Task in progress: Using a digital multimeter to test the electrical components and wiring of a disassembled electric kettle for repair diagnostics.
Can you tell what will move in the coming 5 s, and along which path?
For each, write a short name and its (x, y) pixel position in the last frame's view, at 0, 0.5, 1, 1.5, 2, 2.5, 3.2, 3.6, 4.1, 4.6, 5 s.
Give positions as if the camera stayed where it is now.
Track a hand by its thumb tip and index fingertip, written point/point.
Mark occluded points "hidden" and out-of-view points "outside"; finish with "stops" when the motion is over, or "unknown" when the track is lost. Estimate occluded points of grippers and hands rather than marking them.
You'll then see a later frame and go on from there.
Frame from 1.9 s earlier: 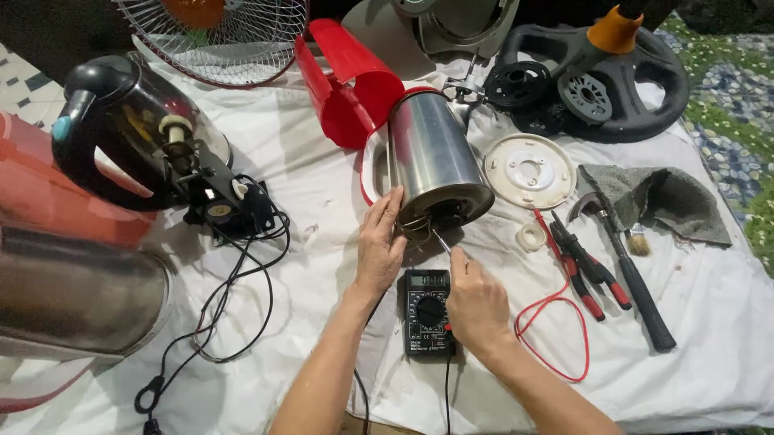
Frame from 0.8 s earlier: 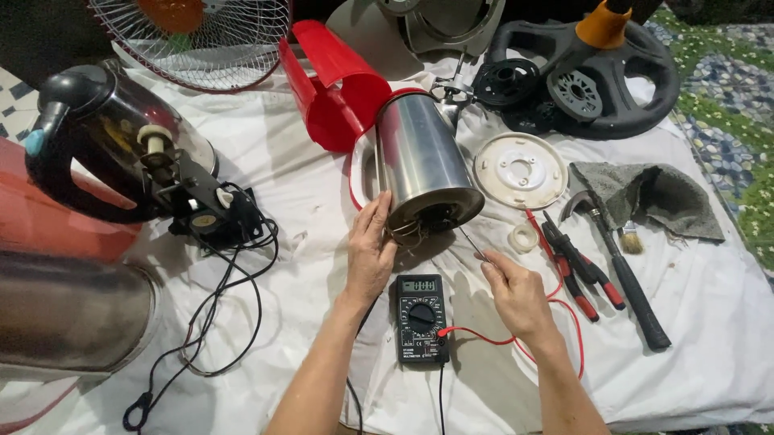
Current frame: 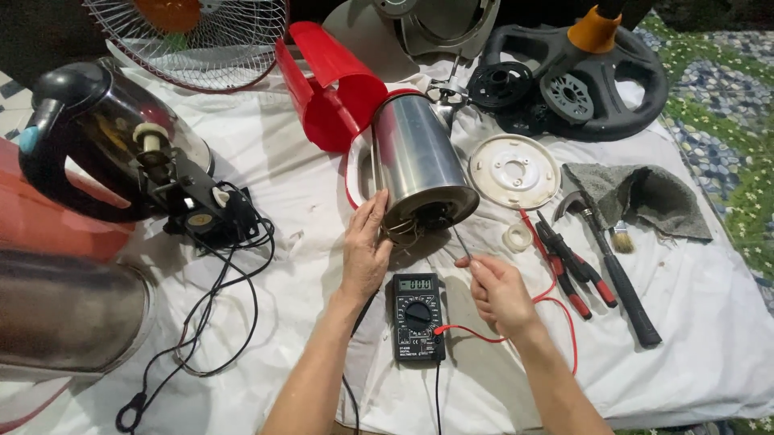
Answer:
right hand: (474, 261)/(459, 261) (468, 265)/(474, 257) (473, 266)/(461, 265) (477, 266)/(464, 266) (476, 264)/(464, 264) (472, 264)/(459, 266) (473, 260)/(478, 263) (473, 269)/(458, 263) (469, 263)/(474, 249) (473, 264)/(460, 268) (467, 263)/(473, 253)

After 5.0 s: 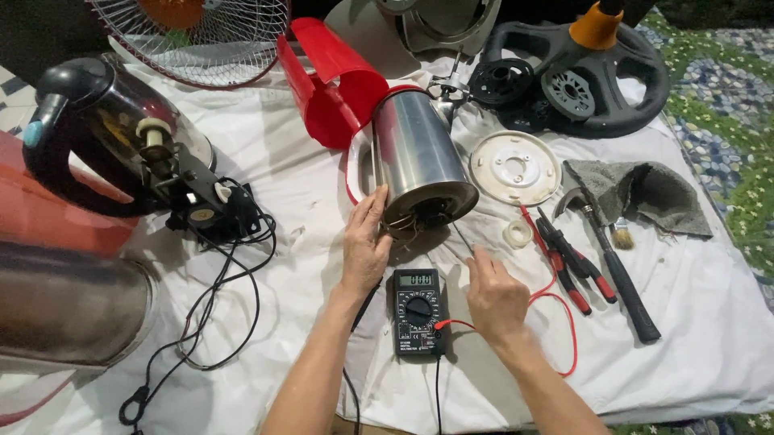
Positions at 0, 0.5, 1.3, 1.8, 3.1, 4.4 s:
right hand: (469, 259)/(474, 250) (470, 264)/(459, 260) (478, 263)/(458, 264) (480, 261)/(457, 263) (475, 261)/(455, 262) (468, 261)/(472, 248)

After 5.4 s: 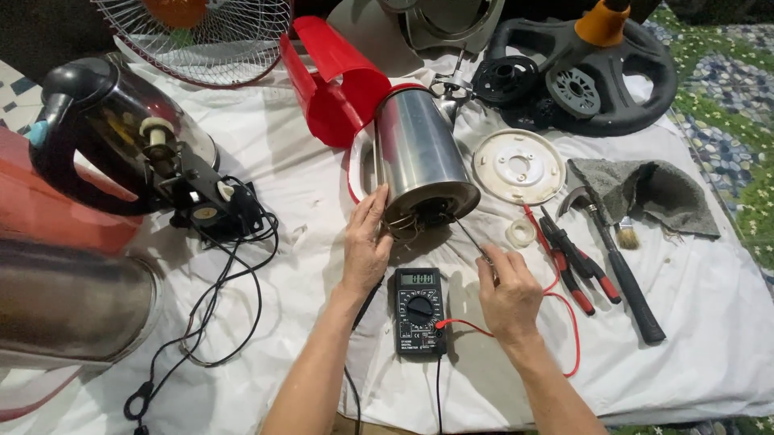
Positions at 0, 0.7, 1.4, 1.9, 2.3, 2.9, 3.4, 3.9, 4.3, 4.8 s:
right hand: (480, 260)/(485, 248) (478, 263)/(482, 251) (475, 264)/(480, 253) (477, 263)/(482, 254) (476, 264)/(482, 255) (477, 265)/(482, 255) (476, 263)/(481, 254) (477, 264)/(461, 262) (474, 260)/(476, 251) (474, 256)/(460, 258)

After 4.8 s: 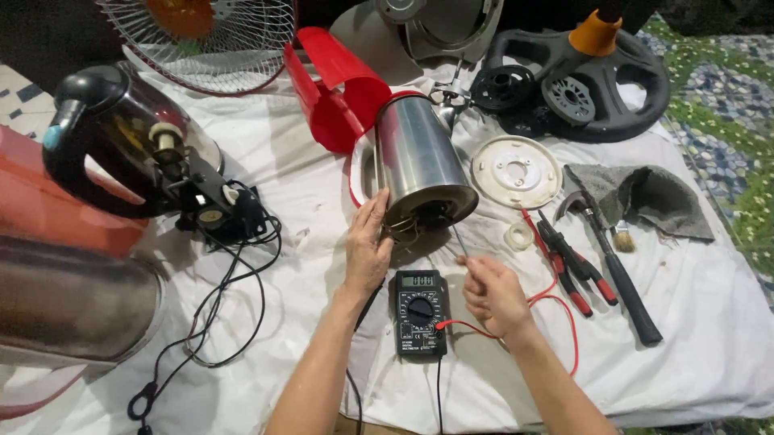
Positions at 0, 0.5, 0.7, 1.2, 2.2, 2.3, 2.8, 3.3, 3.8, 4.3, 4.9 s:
clear-handled screwdriver: (466, 254) (466, 254) (467, 255) (442, 258) (441, 259) (441, 258) (437, 260) (441, 260) (437, 259) stops
right hand: (472, 259)/(458, 260) (472, 258)/(459, 260) (466, 266)/(467, 265) (444, 270)/(445, 255) (443, 269)/(442, 258) (444, 269)/(443, 258) (439, 272)/(434, 267) (439, 270)/(447, 260) (444, 261)/(430, 268) (433, 267)/(430, 259) (429, 268)/(436, 254)

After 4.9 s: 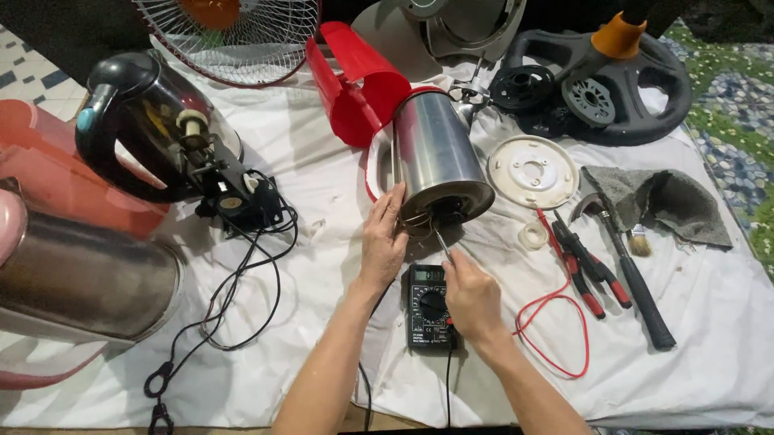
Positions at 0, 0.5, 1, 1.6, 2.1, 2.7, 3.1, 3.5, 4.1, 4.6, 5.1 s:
clear-handled screwdriver: (446, 251) (448, 254) (446, 254) (506, 240) hidden hidden hidden (509, 259) stops
steel kettle with red and white handle: (435, 157) (434, 157) (436, 157) (435, 157) (436, 166) (437, 173) stops
left hand: (401, 227)/(403, 184) (401, 227)/(402, 186) (401, 227)/(403, 185) (401, 226)/(402, 186) (399, 240)/(404, 195) (387, 231)/(378, 212) (415, 249)/(396, 216) (431, 255)/(395, 216) (422, 249)/(409, 252) (425, 263)/(411, 265) (420, 263)/(409, 265)
right hand: (444, 264)/(450, 250) (447, 265)/(448, 252) (452, 257)/(438, 258) (505, 252)/(512, 248) (500, 237)/(511, 208) (495, 242)/(495, 217) (485, 242)/(491, 218) (494, 240)/(501, 225) (466, 252)/(463, 251) (440, 266)/(439, 258) (443, 268)/(438, 257)

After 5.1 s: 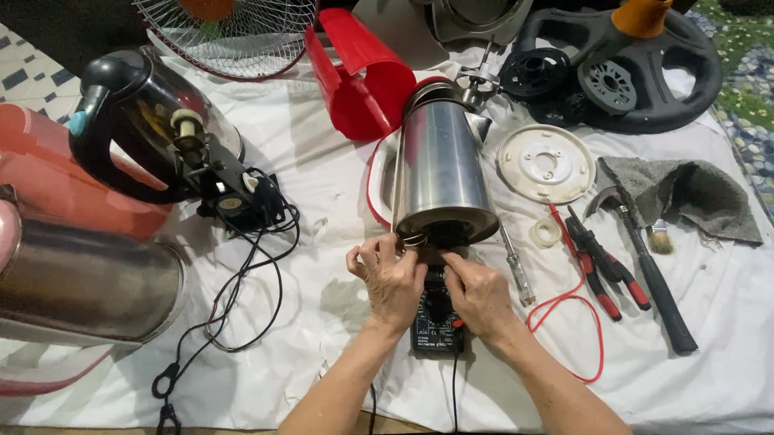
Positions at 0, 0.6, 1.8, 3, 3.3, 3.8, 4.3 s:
red multimeter probe: (562, 228) (562, 228) (562, 228) (562, 228) (562, 228) (560, 220) (582, 243)
left hand: (422, 262)/(410, 265) (424, 254)/(411, 263) (421, 247)/(421, 252) (357, 279)/(353, 271) (364, 312)/(362, 310) (379, 317)/(377, 303) (369, 320)/(385, 307)
right hand: (445, 267)/(440, 256) (448, 266)/(441, 256) (450, 262)/(443, 254) (572, 275)/(569, 272) (581, 264)/(578, 259) (579, 236)/(579, 242) (609, 260)/(587, 249)

